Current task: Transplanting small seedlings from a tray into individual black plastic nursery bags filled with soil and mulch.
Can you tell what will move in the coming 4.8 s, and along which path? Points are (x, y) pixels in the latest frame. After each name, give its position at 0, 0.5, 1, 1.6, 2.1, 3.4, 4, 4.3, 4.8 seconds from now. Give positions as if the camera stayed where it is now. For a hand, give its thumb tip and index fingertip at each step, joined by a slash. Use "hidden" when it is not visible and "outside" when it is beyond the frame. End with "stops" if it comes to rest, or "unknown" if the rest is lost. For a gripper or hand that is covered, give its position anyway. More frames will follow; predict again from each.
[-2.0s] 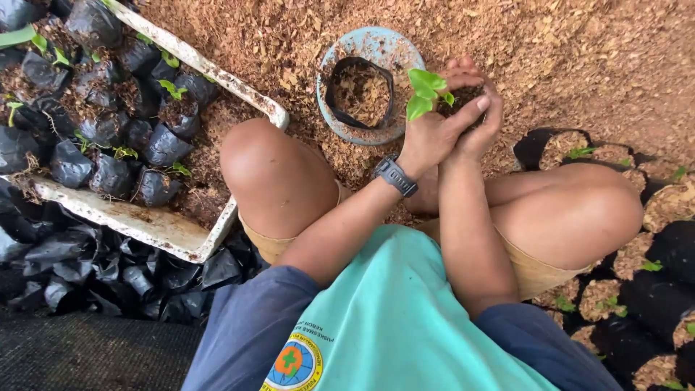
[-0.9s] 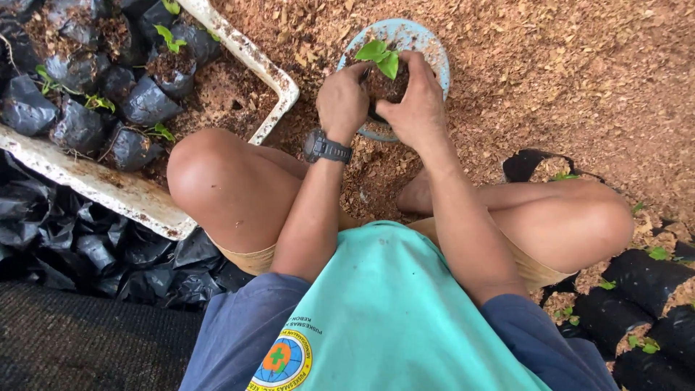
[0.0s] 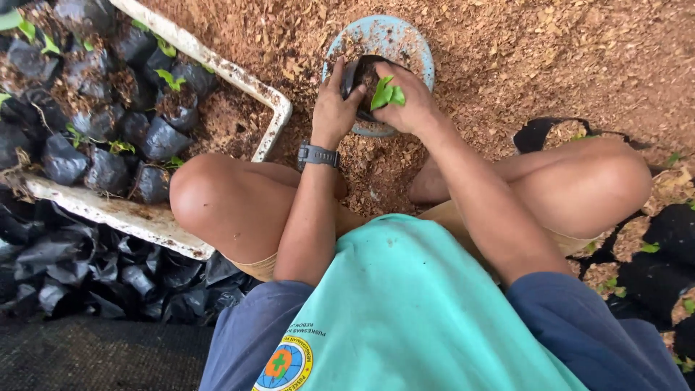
green seedling with root ball: (384, 93) (387, 112) (377, 105) (381, 112) (385, 117) (378, 109) (372, 87) (374, 94) (378, 91)
left hand: (360, 88)/(340, 58) (365, 109)/(371, 80) (365, 103)/(369, 85) (374, 114)/(374, 80) (380, 111)/(368, 99) (343, 103)/(352, 59) (371, 95)/(364, 80) (367, 101)/(360, 79) (375, 100)/(370, 73)
right hand: (379, 119)/(373, 70) (383, 115)/(380, 85) (431, 48)/(451, 31) (410, 98)/(406, 63) (399, 90)/(387, 72) (396, 84)/(375, 63) (389, 120)/(391, 112) (415, 103)/(396, 67) (469, 51)/(463, 12)

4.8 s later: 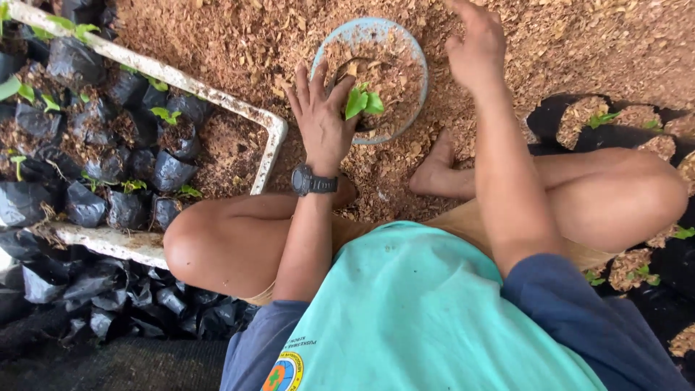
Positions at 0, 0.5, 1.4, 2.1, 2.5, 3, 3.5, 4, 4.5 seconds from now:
left hand: (363, 107)/(352, 80) (356, 106)/(347, 85) (349, 101)/(343, 81) (348, 112)/(330, 77) (360, 104)/(351, 85) (364, 104)/(354, 89) (364, 123)/(352, 78) (347, 88)/(347, 81) (350, 97)/(318, 74)
right hand: (460, 41)/outside (447, 67)/(437, 72) (380, 123)/(382, 122) (390, 139)/(375, 129) (392, 114)/(395, 117) (375, 130)/(378, 134) (398, 101)/(372, 86) (393, 118)/(362, 84) (389, 137)/(377, 90)

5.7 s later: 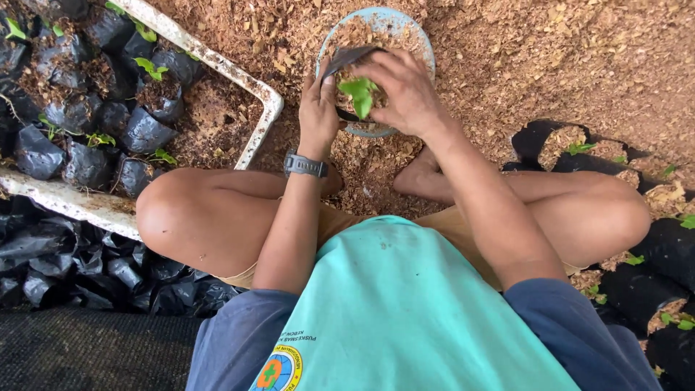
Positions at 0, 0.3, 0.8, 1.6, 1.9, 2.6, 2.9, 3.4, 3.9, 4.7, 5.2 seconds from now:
black plastic nursery bag: (356, 84) (359, 86) (370, 84) (362, 98) (367, 91) (373, 97) (366, 96) (366, 98) (369, 92) (369, 102) (370, 105)
left hand: (328, 78)/(330, 61) (350, 75)/(315, 46) (365, 89)/(334, 41) (344, 67)/(346, 60) (348, 67)/(352, 63) (352, 83)/(339, 47) (347, 77)/(349, 69) (356, 68)/(360, 65) (355, 76)/(355, 70) (359, 75)/(364, 71) (364, 70)/(374, 65)
right hand: (370, 114)/(353, 73) (359, 121)/(359, 90) outside (388, 87)/(369, 83) (402, 105)/(370, 85) (412, 119)/(383, 81) (392, 96)/(352, 90) (397, 106)/(361, 78) (383, 94)/(361, 86) (389, 132)/(368, 79) (364, 142)/(362, 87)

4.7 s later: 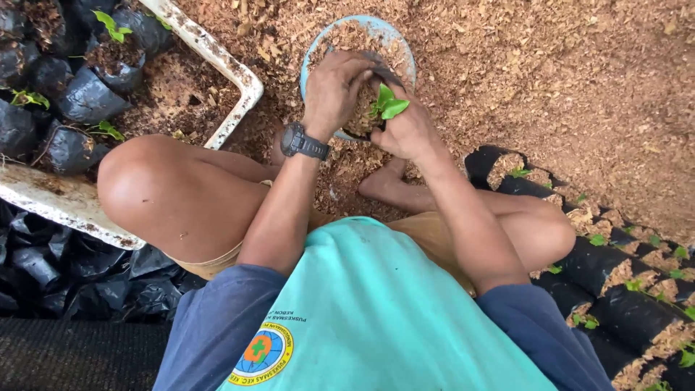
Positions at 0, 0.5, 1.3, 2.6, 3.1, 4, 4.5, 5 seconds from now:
black plastic nursery bag: (369, 100) (371, 102) (369, 104) (359, 94) (351, 92) (353, 98) (354, 96) (362, 94)
left hand: (368, 71)/(372, 68) (371, 68)/(380, 66) (365, 66)/(371, 63) (349, 60)/(359, 49) (343, 74)/(345, 42) (341, 69)/(347, 53) (336, 70)/(344, 60) (336, 100)/(341, 56)
right hand: (379, 133)/(372, 78) (364, 133)/(366, 84) (373, 113)/(370, 87) (362, 120)/(363, 69) (365, 121)/(351, 71) (362, 110)/(345, 73) (356, 131)/(347, 73) (449, 85)/(481, 75)

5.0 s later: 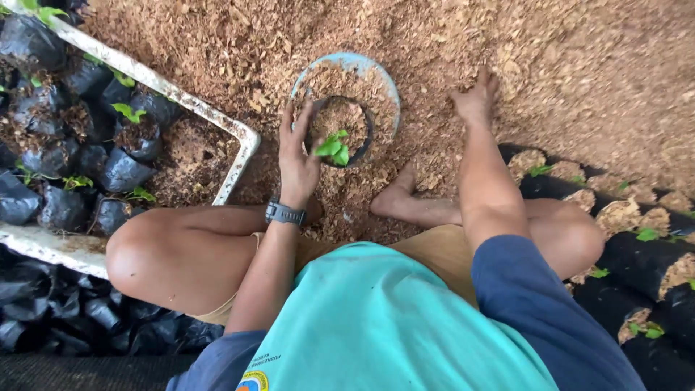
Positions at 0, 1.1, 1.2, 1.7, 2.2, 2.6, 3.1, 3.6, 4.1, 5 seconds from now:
black plastic nursery bag: (340, 130) (344, 119) (343, 121) (346, 130) (354, 114) (348, 115) (350, 112) (351, 115) (348, 115) (346, 100)
left hand: (318, 140)/(309, 103) (342, 137)/(335, 121) (341, 140)/(333, 120) (304, 133)/(298, 98) (361, 151)/(331, 93) (327, 129)/(355, 112) (345, 136)/(353, 113) (344, 145)/(326, 98) (356, 146)/(347, 109) (327, 123)/(293, 99)
right hand: (446, 85)/(483, 65) (377, 153)/(349, 121) (381, 149)/(356, 116) (458, 144)/(489, 133) (457, 103)/(478, 81) (377, 76)/(385, 54) (355, 108)/(340, 84) (366, 118)/(359, 95) (366, 123)/(347, 106) (456, 112)/(459, 110)

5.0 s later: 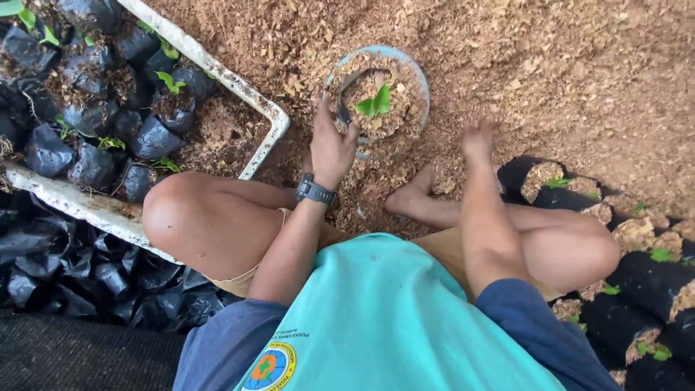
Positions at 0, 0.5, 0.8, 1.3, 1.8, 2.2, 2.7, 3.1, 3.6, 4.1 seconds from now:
black plastic nursery bag: (372, 102) (383, 112) (378, 107) (375, 114) (375, 114) (375, 114) (382, 123) (380, 120) (376, 125) (382, 108)
left hand: (354, 119)/(325, 93) (369, 138)/(367, 94) (369, 143)/(374, 105) (369, 129)/(361, 90) (367, 128)/(347, 111) (380, 140)/(370, 112) (380, 143)/(371, 113) (388, 126)/(379, 109) (354, 133)/(362, 91) (366, 138)/(362, 108)
right hand: (474, 128)/(477, 126) (474, 125)/(475, 113) (402, 93)/(405, 71) (402, 90)/(373, 85) (400, 152)/(388, 134) (402, 158)/(391, 151) (427, 166)/(434, 149) (432, 136)/(447, 118) (388, 101)/(368, 98) (397, 153)/(386, 124)

